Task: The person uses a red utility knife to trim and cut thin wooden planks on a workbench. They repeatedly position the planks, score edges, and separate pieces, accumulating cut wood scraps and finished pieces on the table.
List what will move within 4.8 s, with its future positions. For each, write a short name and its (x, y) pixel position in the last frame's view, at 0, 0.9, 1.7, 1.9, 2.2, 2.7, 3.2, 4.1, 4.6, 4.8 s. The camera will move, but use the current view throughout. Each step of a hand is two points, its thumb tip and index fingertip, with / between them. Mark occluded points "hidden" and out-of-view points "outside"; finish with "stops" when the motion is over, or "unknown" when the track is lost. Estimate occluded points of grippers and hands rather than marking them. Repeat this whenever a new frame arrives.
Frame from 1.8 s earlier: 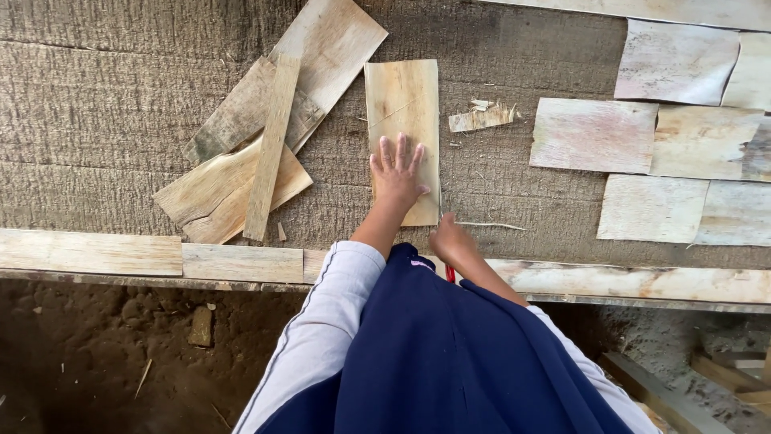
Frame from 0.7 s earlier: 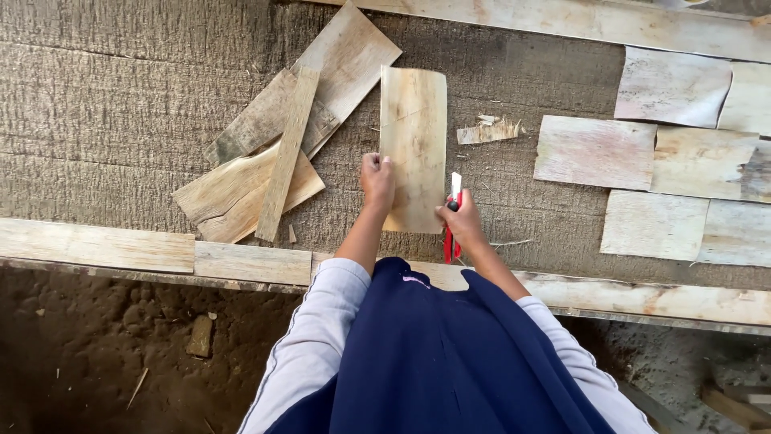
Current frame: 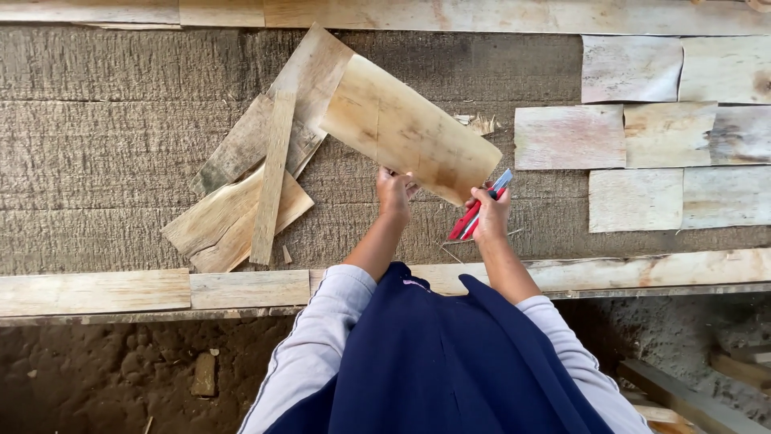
light tan rectangular veneer sheet: (411, 129) (440, 110) (489, 62) (487, 64) (491, 63) (496, 59) (507, 61) (504, 61) (486, 110) (497, 162)
red utility knife: (479, 206) (523, 162) (559, 90) (524, 112) (514, 114) (522, 107) (528, 111) (530, 108) (520, 132) (514, 173)
left hand: (409, 177)/(394, 163) (452, 149)/(435, 146) (434, 99)/(411, 104) (419, 98)/(402, 94) (425, 95)/(413, 92) (424, 95)/(414, 91) (436, 97)/(426, 91) (430, 102)/(423, 94) (406, 158)/(401, 147) (411, 192)/(409, 182)
right hand: (473, 190)/(489, 185) (516, 145)/(535, 144) (547, 72)/(558, 77) (516, 96)/(521, 95) (507, 93)/(512, 94) (514, 86)/(518, 89) (522, 90)/(527, 90) (524, 87)/(529, 87) (512, 139)/(518, 131) (508, 182)/(516, 169)

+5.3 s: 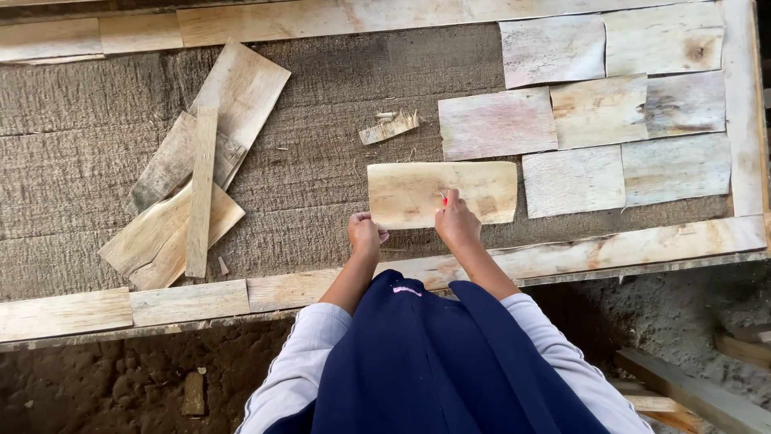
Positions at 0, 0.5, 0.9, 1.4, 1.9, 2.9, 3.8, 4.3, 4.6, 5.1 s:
red utility knife: (446, 203) (453, 202) (454, 202) (457, 201) (477, 204) (482, 206) (432, 163) (403, 136) (393, 125) (398, 123)
left hand: (372, 225)/(369, 215) (377, 227)/(375, 217) (379, 229)/(376, 219) (383, 227)/(381, 222) (403, 217)/(379, 190) (406, 218)/(392, 188) (415, 215)/(411, 190) (399, 187)/(395, 179) (379, 163)/(373, 154) (375, 155)/(359, 137)
right hand: (440, 212)/(448, 200) (447, 211)/(454, 202) (448, 210)/(456, 201) (450, 210)/(458, 201) (471, 211)/(479, 199) (476, 215)/(482, 204) (424, 170)/(432, 168) (398, 139)/(402, 136) (393, 131)/(392, 110) (396, 129)/(399, 122)

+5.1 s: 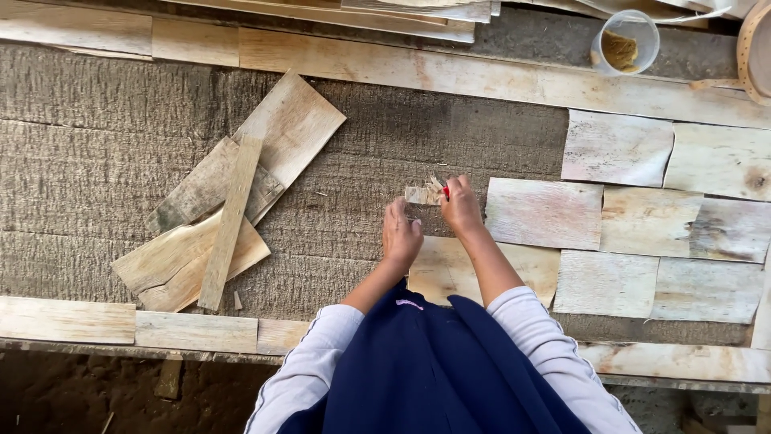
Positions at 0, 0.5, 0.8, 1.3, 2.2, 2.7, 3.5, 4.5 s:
light tan rectangular veneer sheet: (483, 272) (483, 272) (483, 272) (461, 271) (468, 295) (442, 284) (401, 194) (406, 191)
red utility knife: (446, 193) (445, 195) (423, 221) (462, 245) (465, 265) (467, 280) (441, 274) (437, 256)
small splintered wood scrap: (424, 194) (417, 199) (394, 209) (332, 248) (328, 243) stops
left hand: (417, 224)/(405, 203) (424, 210)/(396, 189) (401, 204)/(379, 197) (382, 257)/(373, 248) (403, 273)/(405, 257) (361, 241)/(376, 248) (381, 281)/(382, 291) (406, 265)/(428, 239)
right hand: (442, 199)/(447, 192) (438, 201)/(439, 200) (405, 221)/(410, 220) (455, 253)/(460, 244) (457, 267)/(468, 246) (452, 286)/(457, 280) (429, 247)/(435, 240) (424, 256)/(438, 243)

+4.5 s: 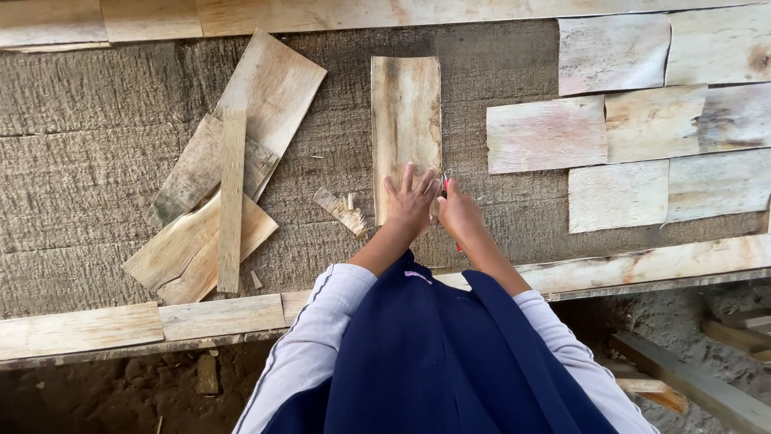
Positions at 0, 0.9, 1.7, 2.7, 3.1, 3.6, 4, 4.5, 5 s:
light tan rectangular veneer sheet: (406, 140) (407, 144) (387, 110) (391, 100) (484, 154) (469, 180) (478, 234) (487, 179) (478, 223)
red utility knife: (449, 199) (451, 186) (412, 226) (395, 221) (481, 201) (472, 247) (477, 201) (512, 220) (497, 232)
left hand: (419, 214)/(437, 185) (383, 191)/(368, 168) (369, 152)/(358, 144) (365, 160)/(363, 147) (438, 208)/(450, 201) (377, 191)/(376, 178) (393, 190)/(399, 176) (425, 178)/(426, 170) (442, 190)/(446, 184)
right hand: (436, 201)/(448, 187) (454, 195)/(453, 179) (411, 236)/(416, 226) (394, 235)/(391, 224) (473, 172)/(483, 179) (459, 220)/(464, 224) (477, 216)/(471, 185) (498, 202)/(503, 197) (480, 236)/(502, 229)

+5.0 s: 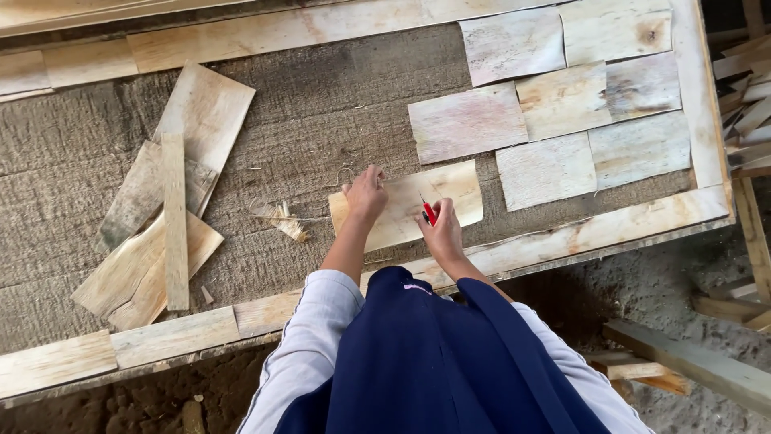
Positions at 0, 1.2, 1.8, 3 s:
light tan rectangular veneer sheet: (407, 205) (425, 196) (431, 195) (431, 192)
red utility knife: (430, 213) (437, 204) (443, 202) (442, 199)
left hand: (381, 186)/(384, 180) (413, 235)/(418, 178) (421, 237)/(422, 177) (420, 233)/(423, 174)
right hand: (415, 219)/(435, 210) (439, 215)/(444, 207) (446, 214)/(449, 204) (446, 211)/(449, 201)

